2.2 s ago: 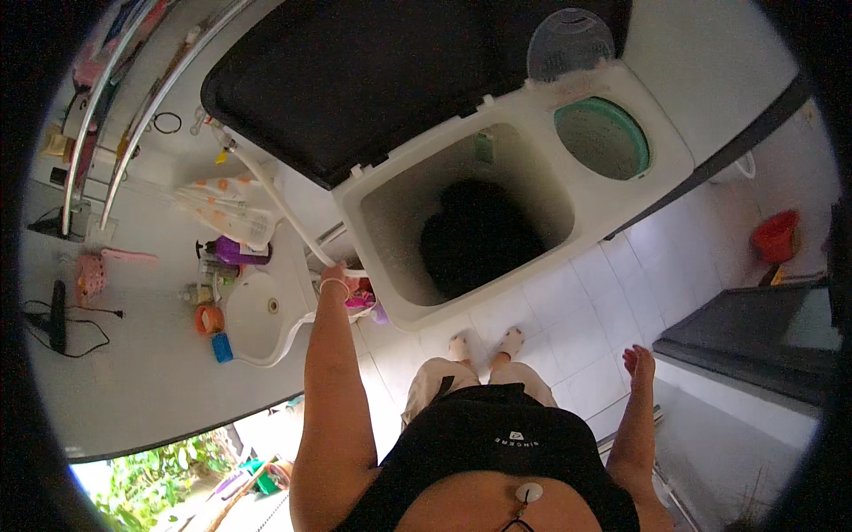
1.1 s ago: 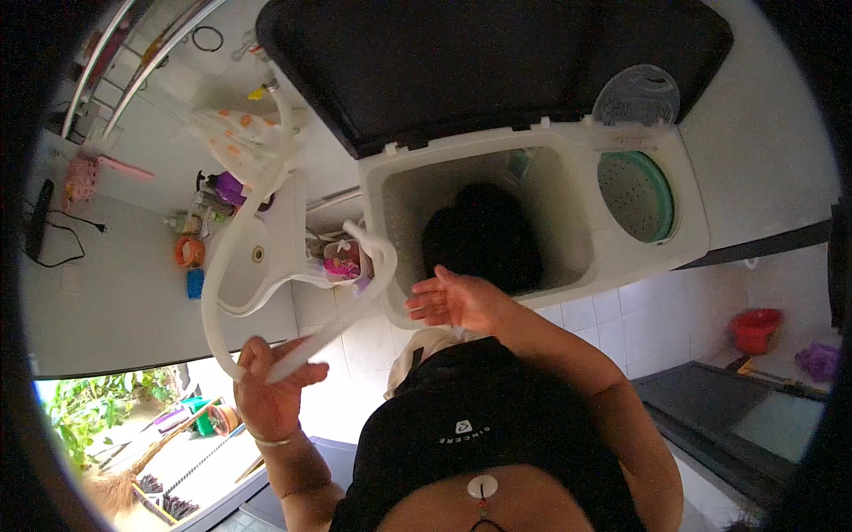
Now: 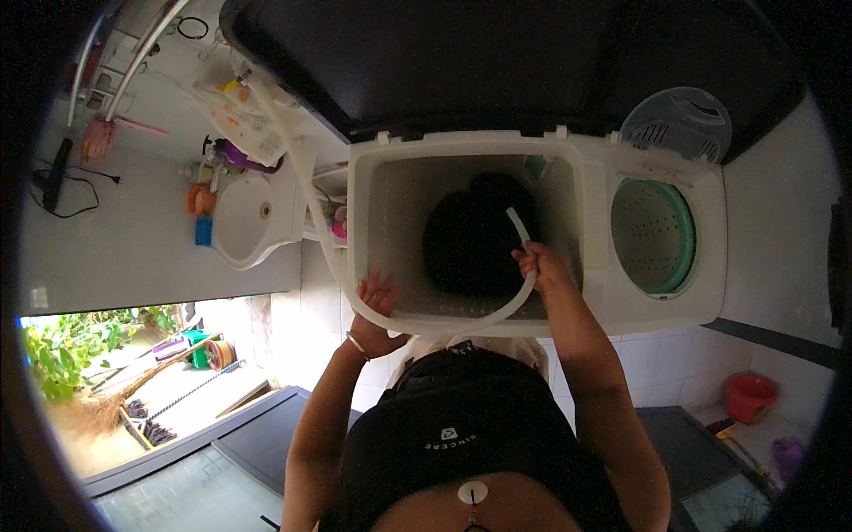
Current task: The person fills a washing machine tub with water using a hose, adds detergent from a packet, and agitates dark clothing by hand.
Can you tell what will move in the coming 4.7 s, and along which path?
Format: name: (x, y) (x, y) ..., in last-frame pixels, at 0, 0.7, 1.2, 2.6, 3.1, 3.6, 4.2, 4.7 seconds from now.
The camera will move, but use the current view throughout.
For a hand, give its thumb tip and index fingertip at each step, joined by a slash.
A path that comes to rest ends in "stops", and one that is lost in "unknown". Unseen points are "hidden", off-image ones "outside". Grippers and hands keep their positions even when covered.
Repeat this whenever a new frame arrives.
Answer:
white water hose: (359, 305) (356, 287) (357, 286) stops
right hand: (528, 241)/(522, 245) (520, 236)/(518, 239) (520, 233)/(521, 234) (519, 233)/(517, 234) (520, 232)/(519, 233) (504, 253)/(512, 242) stops

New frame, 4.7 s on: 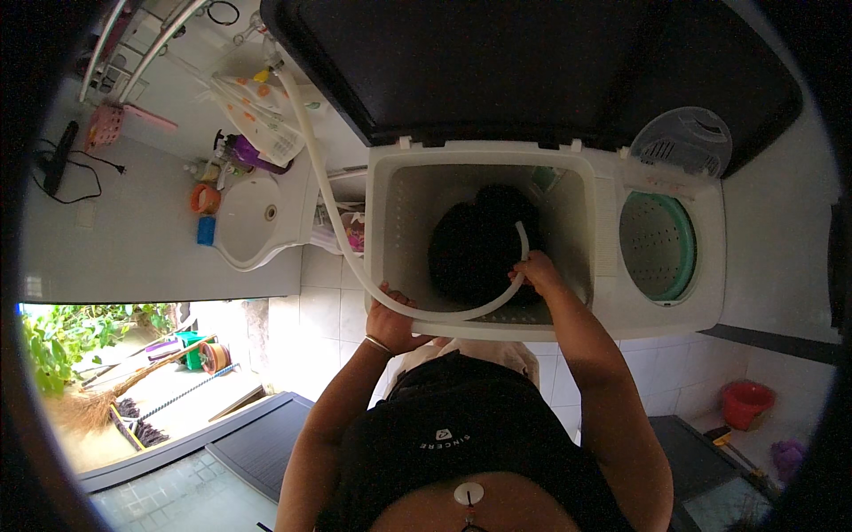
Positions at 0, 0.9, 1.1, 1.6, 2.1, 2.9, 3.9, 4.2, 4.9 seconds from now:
white water hose: (369, 285) (363, 261) (367, 263) (340, 278) (328, 266) (353, 264) (356, 268) (349, 238) (388, 197)
large black wash tub lid: (450, 66) (450, 66) (450, 66) (450, 66) (450, 66) (450, 66) (450, 66) (450, 66) (447, 37)
left hand: (432, 333)/(415, 304) (243, 77)/(238, 54) (245, 39)/(254, 14) (240, 34)/(262, 3) (272, 19)/outside (276, 24)/(256, 7) (421, 332)/(422, 316) (455, 276)/(451, 267) (445, 274)/(444, 268)
right hand: (514, 265)/(518, 258) (530, 251)/(526, 256) (532, 259)/(530, 267) (522, 269)/(518, 274) (500, 268)/(495, 276) (480, 276)/(476, 286) (525, 244)/(518, 251) (517, 241)/(528, 235) outside

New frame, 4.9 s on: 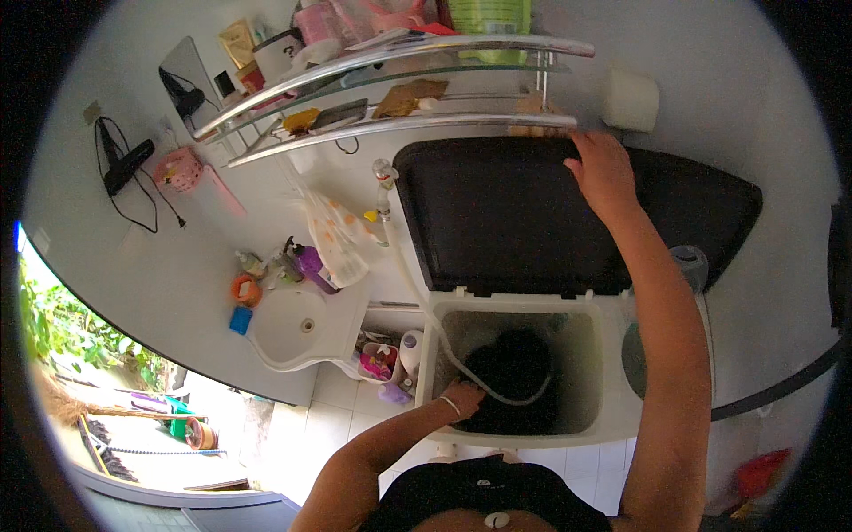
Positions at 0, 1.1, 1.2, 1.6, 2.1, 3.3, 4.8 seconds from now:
large black wash tub lid: (513, 215) (515, 219) (515, 219) (513, 217) (509, 243) (565, 359) (503, 220)
clear tap knob: (383, 169) (383, 167) (383, 167) (385, 166) (391, 168) (425, 176) (388, 176)
left hand: (477, 400)/(475, 396) (392, 171)/(386, 158) (401, 171)/(391, 158) (403, 171)/(378, 139) (378, 174)/(382, 150) (543, 258)/(535, 254) (379, 182)/(385, 157)
right hand: (572, 163)/(580, 137) (577, 164)/(582, 141) (576, 163)/(581, 140) (574, 159)/(578, 135) (591, 217)/(596, 192) (555, 425)/(556, 409) (552, 148)/(575, 125)

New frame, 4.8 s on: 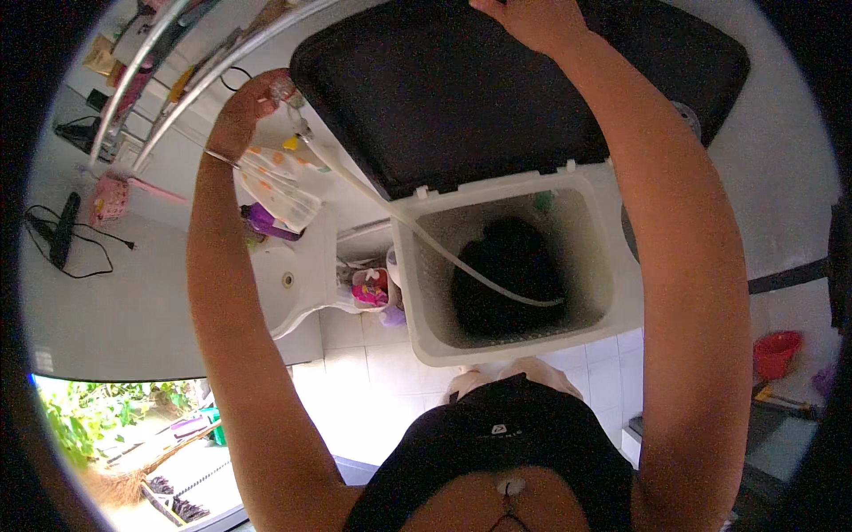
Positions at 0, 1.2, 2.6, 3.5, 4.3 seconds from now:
white water hose: (418, 231) (419, 228) (383, 307) (391, 299) (423, 330)
large black wash tub lid: (446, 96) (468, 134) stops
clear tap knob: (281, 90) (334, 80) stops
left hand: (282, 102)/(287, 74) (473, 233)/(464, 226) (479, 313)/(469, 310) (504, 310)/(490, 313) (521, 357)/(497, 325)
right hand: outside (535, 190)/(533, 159) (533, 271)/(530, 278) (541, 269)/(530, 270) (521, 270)/(515, 271)

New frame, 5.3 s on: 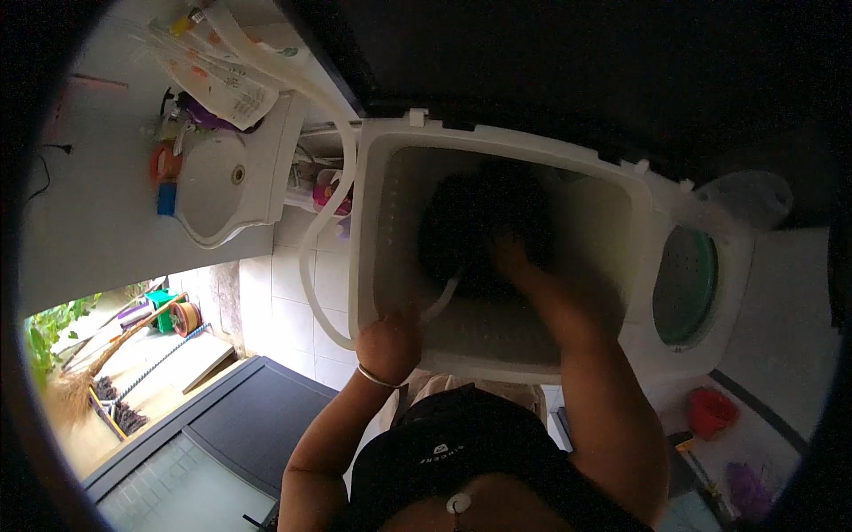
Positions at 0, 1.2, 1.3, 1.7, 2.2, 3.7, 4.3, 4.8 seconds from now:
white water hose: (307, 253) (341, 275) (342, 271) (335, 269) (341, 270) (350, 245) (362, 276) (364, 282)
dark clothing: (485, 226) (475, 220) (477, 222) (483, 219) (484, 228) (505, 239) stops
left hand: (415, 325)/(414, 307) (439, 325)/(425, 321) (438, 326)/(426, 319) (435, 330)/(425, 315) (437, 325)/(426, 322) (433, 317)/(414, 312) (466, 336)/(453, 326) (476, 345)/(467, 332)
right hand: (501, 260)/(497, 236) (513, 166)/(526, 157) (509, 185)/(521, 165) (507, 245)/(502, 226) (528, 292)/(522, 275) (495, 318)/(497, 318) (496, 298)/(503, 300) (498, 300)/(503, 299)

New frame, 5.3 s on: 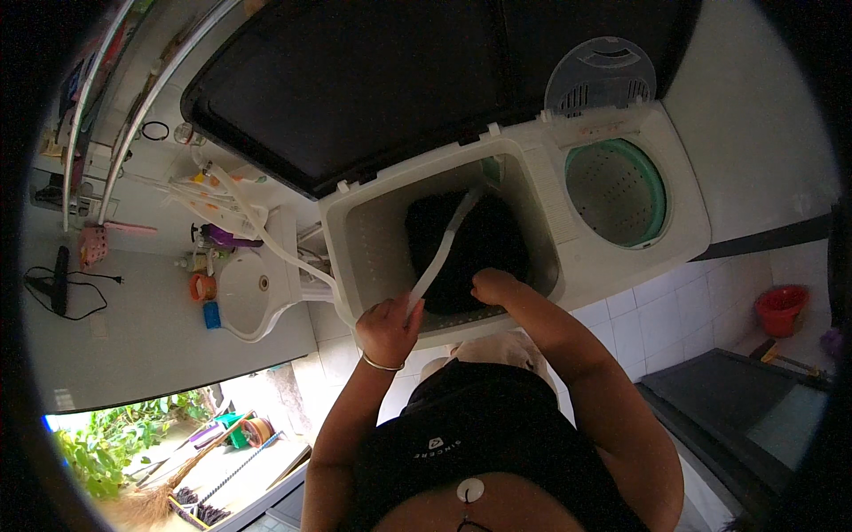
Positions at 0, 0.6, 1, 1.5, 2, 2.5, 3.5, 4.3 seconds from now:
white water hose: (335, 287) (335, 287) (335, 283) (335, 283) (337, 287) (340, 295) (346, 304) (337, 304)
left hand: (419, 304)/(408, 293) (415, 308)/(404, 295) (397, 309)/(384, 294) (385, 317)/(376, 317) (385, 327)/(377, 333) (408, 320)/(398, 313) (409, 306)/(404, 293) (422, 320)/(419, 302)
right hand: (472, 293)/(482, 292) (472, 293)/(481, 290) (472, 293)/(481, 292) (470, 293)/(479, 291) (469, 293)/(478, 292) (477, 276)/(479, 273) (465, 275)/(454, 260) (454, 267)/(449, 256)

